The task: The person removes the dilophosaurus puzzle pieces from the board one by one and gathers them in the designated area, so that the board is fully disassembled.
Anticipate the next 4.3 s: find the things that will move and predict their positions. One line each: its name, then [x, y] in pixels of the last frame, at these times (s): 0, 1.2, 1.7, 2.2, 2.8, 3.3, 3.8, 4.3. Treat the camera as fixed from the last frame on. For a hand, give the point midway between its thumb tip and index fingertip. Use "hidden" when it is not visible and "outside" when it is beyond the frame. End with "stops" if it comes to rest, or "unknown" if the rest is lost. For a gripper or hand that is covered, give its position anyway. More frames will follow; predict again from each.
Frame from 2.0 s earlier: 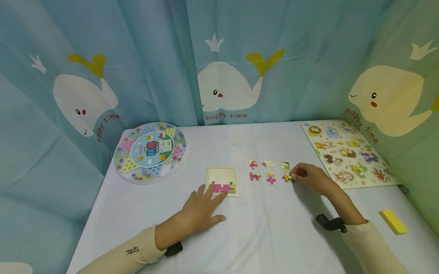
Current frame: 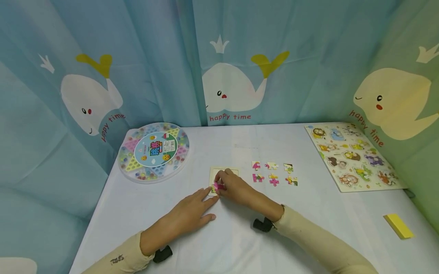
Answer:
pink and green corner puzzle piece: [217, 186] [262, 188] stops
mostly pink puzzle piece: [226, 189] [226, 189] [226, 189] [226, 189] [225, 190] [225, 189] [233, 184] [272, 188]
right hand: [225, 188] [272, 185] [268, 187] [260, 185] [236, 190] [236, 190] [245, 184] [284, 187]

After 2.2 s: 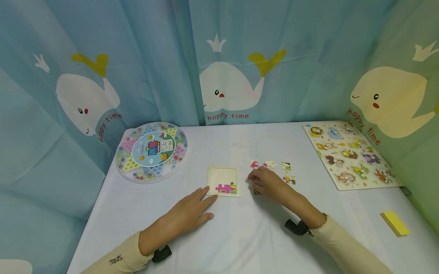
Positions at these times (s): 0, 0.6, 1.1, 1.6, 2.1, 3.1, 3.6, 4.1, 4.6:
mostly pink puzzle piece: [224, 189] [223, 189] [223, 188] [231, 183] [270, 187] [273, 192] stops
right hand: [258, 184] [234, 190] [234, 189] [243, 183] [282, 186] [284, 189] [258, 183] [241, 186] [241, 186]

